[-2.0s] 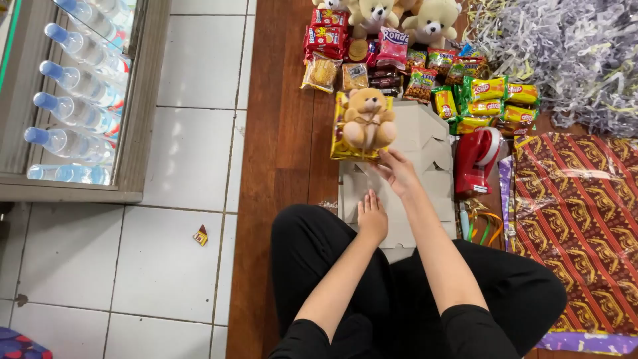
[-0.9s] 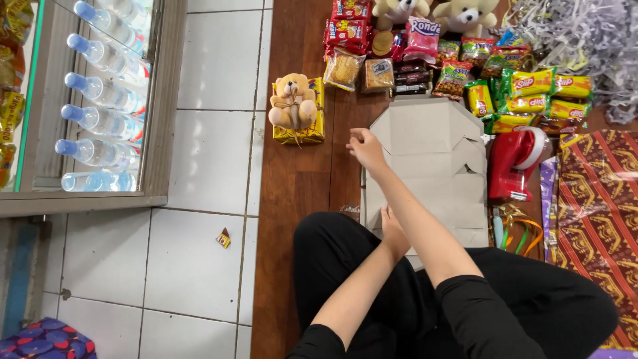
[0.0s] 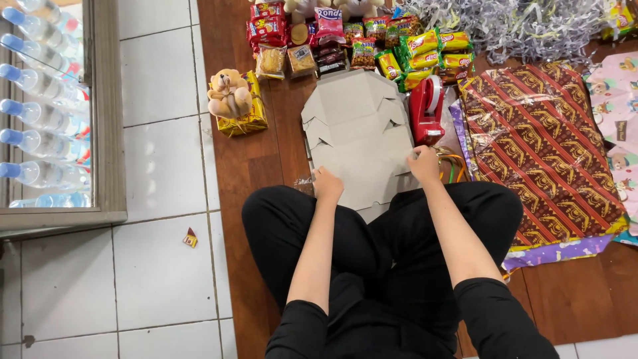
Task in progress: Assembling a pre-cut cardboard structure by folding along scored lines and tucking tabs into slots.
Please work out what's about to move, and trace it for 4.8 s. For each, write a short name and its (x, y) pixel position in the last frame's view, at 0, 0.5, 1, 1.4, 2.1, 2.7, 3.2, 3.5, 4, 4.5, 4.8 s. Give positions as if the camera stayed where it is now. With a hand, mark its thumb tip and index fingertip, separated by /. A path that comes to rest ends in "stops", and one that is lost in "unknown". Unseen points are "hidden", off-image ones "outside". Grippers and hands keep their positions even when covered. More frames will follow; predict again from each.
grey and green pre-cut cardboard box blank: (360, 140) (355, 143) (353, 136) (356, 134) (355, 135) (356, 135) (356, 135) (356, 134) (354, 128) stops
left hand: (332, 183)/(322, 170) (327, 181)/(315, 165) (321, 180)/(310, 170) (320, 172)/(310, 172) (318, 176)/(313, 173) (337, 180)/(315, 168) (335, 187)/(332, 183) (336, 192)/(335, 184) (342, 181)/(326, 176) (344, 179)/(336, 174) (344, 175)/(335, 174)
right hand: (409, 157)/(415, 152) (394, 161)/(406, 154) (399, 151)/(408, 146) (409, 146)/(412, 143) (405, 171)/(410, 161) (407, 170)/(399, 165) (397, 175)/(392, 172) (386, 182)/(395, 173) (388, 172)/(401, 164) (387, 176)/(391, 163) (388, 168)/(392, 161)

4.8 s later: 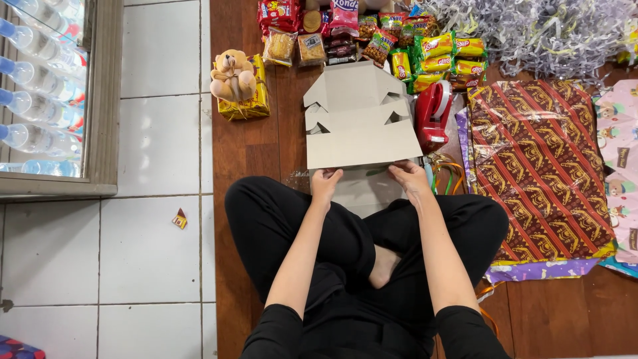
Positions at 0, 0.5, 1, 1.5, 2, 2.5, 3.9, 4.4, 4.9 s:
grey and green pre-cut cardboard box blank: (360, 122) (358, 125) (360, 127) (353, 126) (353, 126) (352, 125) (352, 129) (355, 133) (360, 136)
left hand: (343, 171)/(333, 168) (334, 176)/(320, 178) (338, 192)/(333, 162) (336, 195)/(334, 165) (337, 195)/(334, 164) (335, 183)/(334, 164) (339, 192)/(344, 166) (342, 194)/(347, 170) (353, 191)/(361, 177)
right hand: (388, 168)/(393, 161) (402, 171)/(403, 164) (392, 166)/(396, 160) (365, 187)/(368, 164) (367, 184)/(368, 164) (368, 183)/(367, 164) (375, 174)/(372, 166) (373, 181)/(379, 175) (377, 182)/(386, 172)

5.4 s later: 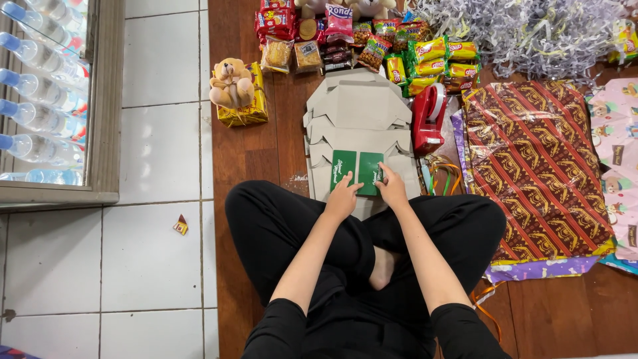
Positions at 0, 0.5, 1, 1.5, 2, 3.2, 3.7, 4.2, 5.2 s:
left hand: (352, 193)/(362, 186) (352, 194)/(362, 185) (352, 193)/(361, 185) (349, 178)/(340, 166) (346, 182)/(340, 169) (351, 191)/(341, 168) (361, 189)/(343, 169) stops
right hand: (377, 183)/(379, 164) (377, 183)/(379, 164) (376, 183)/(378, 165) (375, 182)/(377, 165) (373, 178)/(376, 165) (372, 184)/(378, 165) (364, 192)/(371, 160) (364, 194)/(370, 157) (373, 170)/(367, 160)

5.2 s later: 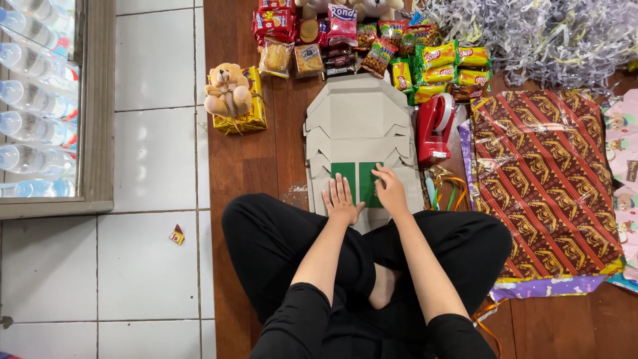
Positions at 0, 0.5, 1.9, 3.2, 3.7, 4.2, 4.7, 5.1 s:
left hand: (364, 201)/(345, 180) (365, 201)/(345, 180) (363, 198)/(342, 177) (363, 197)/(343, 176) (363, 198)/(343, 176) (354, 202)/(341, 179) (358, 196)/(342, 181) (312, 157)/(302, 145)
right hand: (377, 182)/(370, 171) (392, 170)/(400, 159) (363, 175)/(378, 137) (364, 172)/(377, 151) (348, 176)/(367, 151) (340, 175)/(363, 154) (340, 180)/(366, 156) (336, 194)/(366, 157)

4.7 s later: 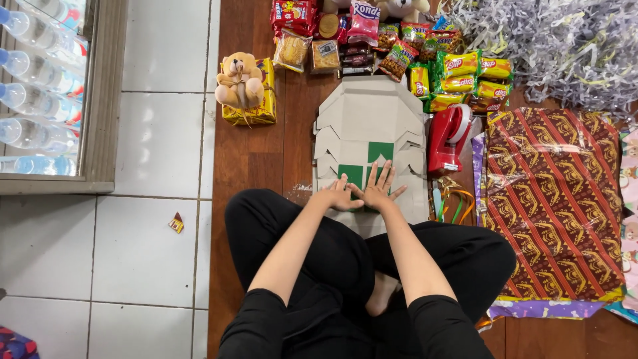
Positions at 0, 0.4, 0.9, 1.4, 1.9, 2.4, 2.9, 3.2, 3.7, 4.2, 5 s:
left hand: (364, 203)/(349, 185) (322, 159)/(312, 145) (364, 164)/(351, 150) (374, 175)/(351, 151) stops
right hand: (349, 184)/(376, 163) (343, 199)/(376, 164) (344, 201)/(378, 166) (343, 206)/(378, 163) (343, 206)/(377, 164) (342, 205)/(377, 164) (343, 205)/(377, 164) (344, 206)/(377, 164) (345, 203)/(379, 160) (375, 183)/(386, 160) (381, 147)/(398, 124)

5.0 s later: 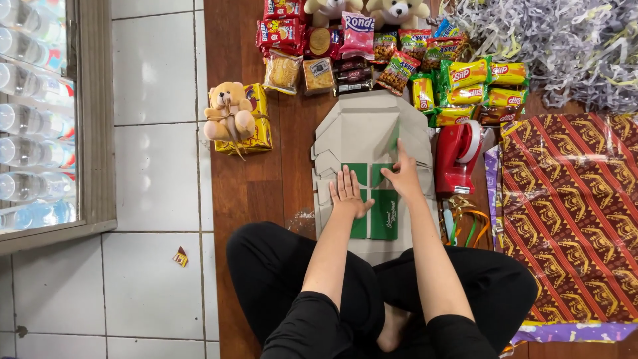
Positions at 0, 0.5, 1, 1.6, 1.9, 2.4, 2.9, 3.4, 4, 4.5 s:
left hand: (374, 199)/(352, 173) (374, 199)/(352, 173) (374, 199)/(352, 173) (375, 200)/(353, 172) (377, 209)/(351, 171) (376, 212)/(352, 172) (376, 215)/(350, 172) (373, 219)/(354, 176) (324, 164)/(316, 140) (359, 152)/(351, 143)
right hand: (384, 169)/(401, 143) (380, 175)/(393, 129) (380, 175)/(396, 126) (384, 172)/(399, 149) (369, 182)/(398, 151) (366, 183)/(396, 155) (356, 185)/(392, 159) (351, 191)/(392, 162) stops

